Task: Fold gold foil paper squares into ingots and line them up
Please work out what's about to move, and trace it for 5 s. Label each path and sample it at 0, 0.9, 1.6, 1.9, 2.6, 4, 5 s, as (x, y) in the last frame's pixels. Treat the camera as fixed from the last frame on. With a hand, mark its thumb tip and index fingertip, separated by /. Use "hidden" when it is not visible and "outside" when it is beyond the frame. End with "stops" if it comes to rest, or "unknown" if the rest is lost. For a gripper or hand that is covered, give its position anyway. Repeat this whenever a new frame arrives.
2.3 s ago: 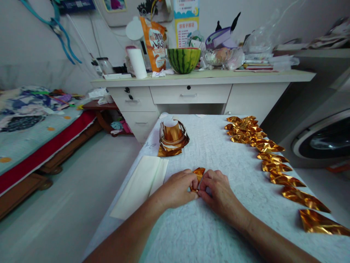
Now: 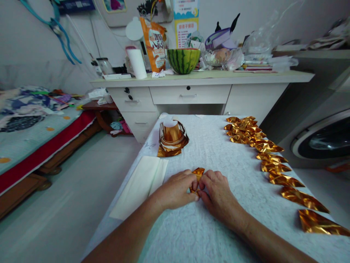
gold foil paper piece: (197, 181) (198, 182) (201, 183) (203, 185) (206, 185) (208, 185) (209, 184)
left hand: (195, 196)/(195, 192) (194, 194)/(195, 193) (198, 196)/(202, 171) (200, 198)/(206, 180) (206, 198)/(212, 178) stops
right hand: (202, 190)/(200, 190) (208, 192)/(199, 182) (212, 177)/(212, 172) (214, 176)/(214, 176) (212, 170)/(213, 168) (216, 177)/(213, 181) (218, 178)/(216, 178)

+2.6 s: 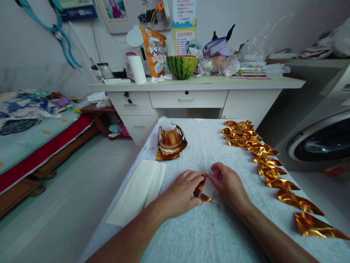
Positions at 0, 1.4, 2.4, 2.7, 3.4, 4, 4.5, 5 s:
left hand: (203, 203)/(209, 181) (204, 202)/(211, 181) (203, 201)/(211, 183) (203, 201)/(213, 183) (202, 199)/(212, 180) (203, 200)/(213, 187) stops
right hand: (210, 174)/(211, 172) (214, 180)/(211, 185) (216, 182)/(214, 181) (213, 181)/(209, 180) (215, 184)/(205, 183) (213, 182)/(205, 178) (214, 182)/(204, 180) (215, 184)/(206, 186)

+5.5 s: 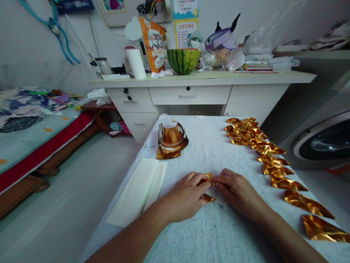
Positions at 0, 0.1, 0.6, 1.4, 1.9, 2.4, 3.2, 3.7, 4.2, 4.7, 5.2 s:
gold foil paper piece: (209, 189) (209, 189) (209, 189) (209, 190) (207, 194) (206, 197) (212, 199) (213, 198) (214, 200) stops
left hand: (205, 200)/(216, 187) (205, 200)/(216, 187) (204, 200)/(217, 186) (207, 204)/(212, 191) (201, 177)/(203, 165) (196, 175)/(203, 173) (203, 179)/(203, 186) (204, 179)/(206, 182) (205, 184)/(206, 184) stops
right hand: (217, 182)/(211, 188) (217, 183)/(211, 188) (217, 184)/(211, 188) (215, 181)/(215, 183) (214, 181)/(213, 184) (215, 183)/(213, 181) (210, 181)/(212, 184) (212, 181)/(211, 183) (211, 182)/(209, 186) (211, 185)/(209, 191) (213, 188)/(208, 192)

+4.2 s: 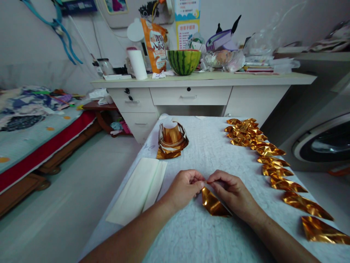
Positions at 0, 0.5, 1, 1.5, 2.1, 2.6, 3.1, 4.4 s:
gold foil paper piece: (213, 200) (213, 201) (213, 202) (214, 204) (214, 205) (215, 205) (216, 208) (213, 206)
left hand: (205, 184)/(205, 184) (204, 185)/(206, 185) (203, 185)/(206, 186) (205, 186)/(207, 190) (206, 188)/(208, 191) (208, 187)/(208, 189) (207, 190)/(207, 195) (203, 188)/(203, 192)
right hand: (210, 182)/(208, 187) (211, 186)/(208, 191) (212, 188)/(208, 192) (208, 187)/(210, 193) (208, 186)/(212, 194) (209, 185)/(213, 193) (210, 185)/(214, 195) (214, 186)/(222, 193)

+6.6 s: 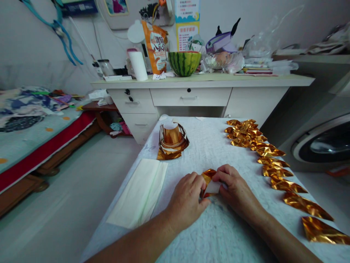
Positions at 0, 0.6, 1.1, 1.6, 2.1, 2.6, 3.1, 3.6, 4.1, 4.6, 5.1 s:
left hand: (205, 197)/(204, 192) (191, 189)/(201, 182) (193, 188)/(199, 189) (193, 189)/(200, 187) (190, 190)/(198, 186) (198, 188)/(200, 192) (202, 189)/(205, 191) (197, 183)/(200, 186) (197, 182)/(195, 185) stops
right hand: (225, 188)/(213, 183) (219, 184)/(217, 174) (222, 185)/(213, 175) (223, 189)/(210, 187) (223, 190)/(215, 191) (220, 189)/(212, 194) (215, 189)/(212, 195) (215, 186)/(214, 193) (214, 182)/(215, 191) (214, 181)/(216, 189) (214, 181)/(216, 188)

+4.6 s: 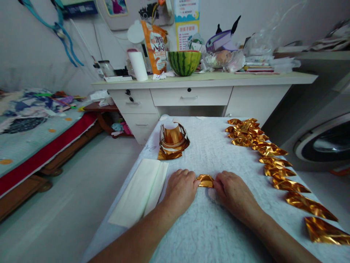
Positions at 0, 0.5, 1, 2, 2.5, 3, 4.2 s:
right hand: (215, 180)/(217, 188) (215, 180)/(218, 188) (215, 180)/(217, 185) (207, 182)/(208, 183) (207, 179)/(207, 182) (207, 183)/(208, 182) (222, 177)/(217, 178)

